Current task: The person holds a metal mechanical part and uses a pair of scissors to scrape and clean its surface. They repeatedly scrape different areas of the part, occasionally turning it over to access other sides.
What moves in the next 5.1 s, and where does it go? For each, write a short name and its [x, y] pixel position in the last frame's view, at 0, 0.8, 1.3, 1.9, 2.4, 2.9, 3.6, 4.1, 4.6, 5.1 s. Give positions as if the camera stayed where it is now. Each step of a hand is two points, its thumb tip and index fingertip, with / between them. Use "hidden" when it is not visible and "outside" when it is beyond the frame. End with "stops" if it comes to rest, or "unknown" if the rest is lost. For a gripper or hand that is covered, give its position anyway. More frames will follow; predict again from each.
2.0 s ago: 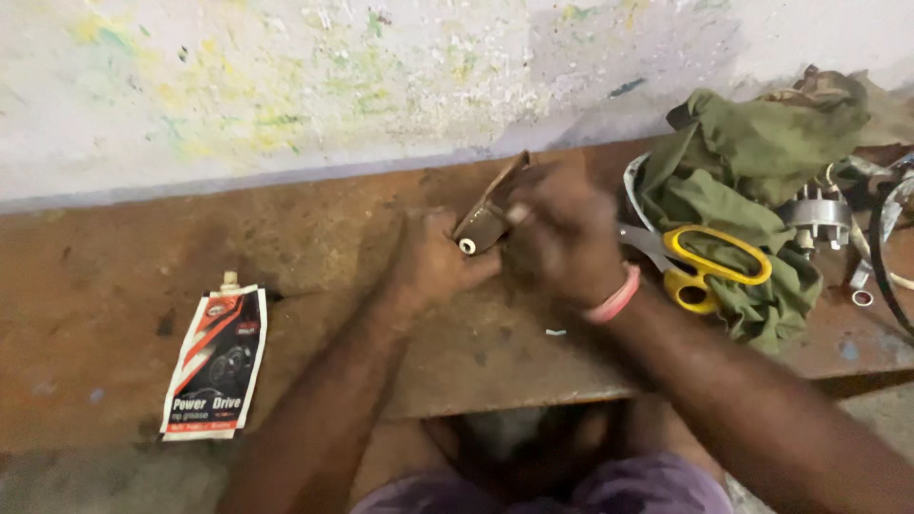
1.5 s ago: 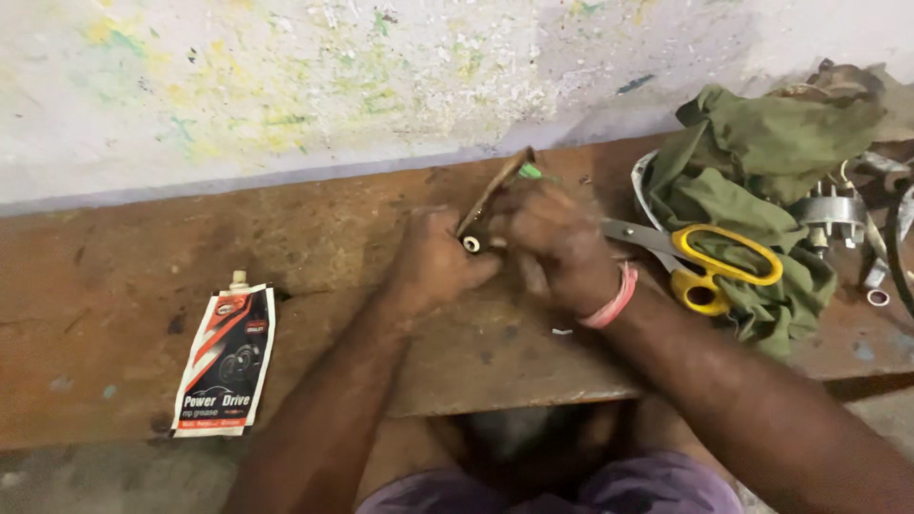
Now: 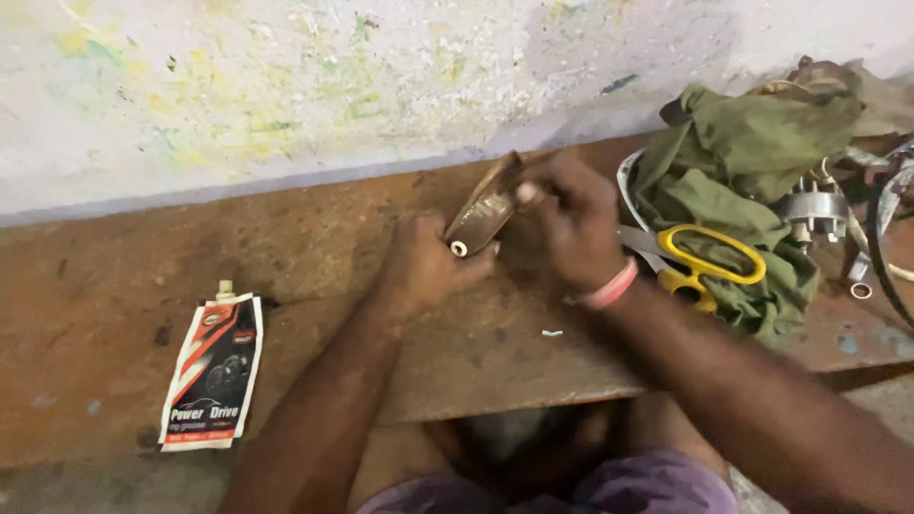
metal housing with flange: [481, 211] [487, 208] [490, 206] [507, 204] [499, 188] [507, 195] [476, 184] [489, 201] [485, 222] [474, 190]
yellow-handled scissors: [671, 257] [671, 257] [671, 257] [671, 257] [671, 257] [671, 257] [690, 245] [701, 251] stops
small brown sandpaper piece: [517, 186] [526, 184] [555, 168] [579, 183] [579, 175] [548, 201] [495, 245] stops
left hand: [496, 250]/[475, 229] [497, 251]/[475, 228] [495, 252]/[478, 210] [516, 257]/[497, 201] [492, 236]/[476, 180] [512, 240]/[493, 202] [483, 221]/[466, 197] [490, 248]/[469, 215] [529, 315]/[504, 245] [526, 246]/[504, 231]
right hand: [522, 182]/[522, 181] [531, 180]/[527, 179] [571, 157]/[564, 166] [593, 137]/[579, 155] [602, 122]/[599, 136] [574, 155]/[567, 167] [555, 228]/[561, 205] [553, 203]/[561, 178] [545, 204]/[552, 192] [552, 198]/[557, 182]

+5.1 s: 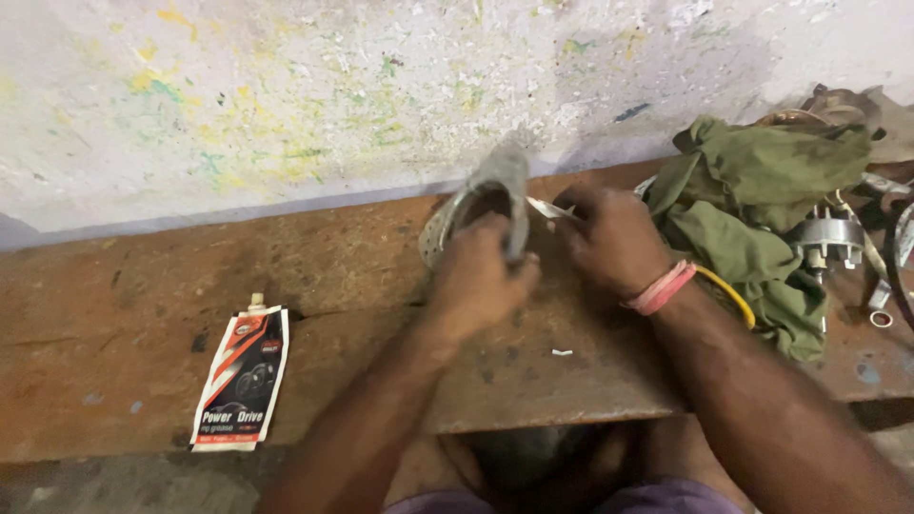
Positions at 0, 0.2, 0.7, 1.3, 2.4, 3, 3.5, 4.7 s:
metal housing with flange: [481, 214] [481, 186] [482, 193] [477, 194] stops
yellow-handled scissors: [697, 273] [653, 281] [598, 213] [639, 227] [489, 325] [490, 325] [667, 159] [665, 272]
left hand: [530, 267]/[510, 253] [482, 236]/[484, 231] [481, 242]/[465, 235] [474, 244]/[465, 233] [463, 239]/[460, 222] [471, 244]/[464, 237] [479, 239]/[476, 223] [502, 227]/[498, 227]
right hand: [555, 221]/[560, 206] [580, 202]/[586, 197] [592, 139]/[603, 95] [712, 80]/[695, 10] [520, 269]/[506, 259] [546, 268]/[512, 256] [523, 212]/[535, 206] [500, 220]/[500, 223]

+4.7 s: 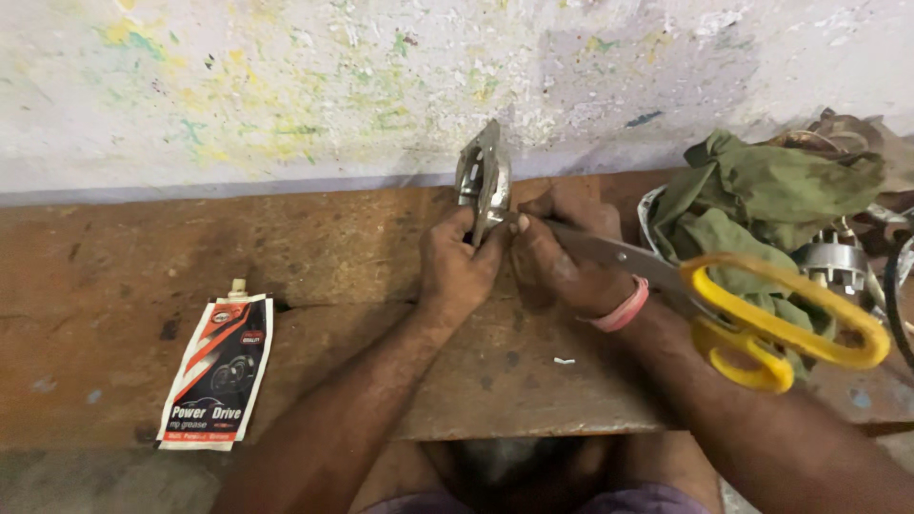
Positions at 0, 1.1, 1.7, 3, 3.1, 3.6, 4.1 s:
metal housing with flange: [484, 181] [483, 174] [484, 181] [485, 181] [480, 179] [463, 183] [472, 183]
yellow-handled scissors: [683, 283] [629, 329] [677, 286] [723, 154] [664, 92] [550, 193] [543, 197]
left hand: [513, 224]/[507, 223] [503, 222]/[502, 220] [510, 223]/[498, 230] [507, 230]/[493, 238] [499, 227]/[480, 242] [485, 225]/[481, 215] [495, 228]/[476, 235]
right hand: [517, 216]/[517, 220] [501, 229]/[507, 218] [510, 221]/[515, 219] [564, 179]/[572, 206] [580, 177]/[579, 199] [561, 218]/[571, 190] [547, 292]/[520, 247]

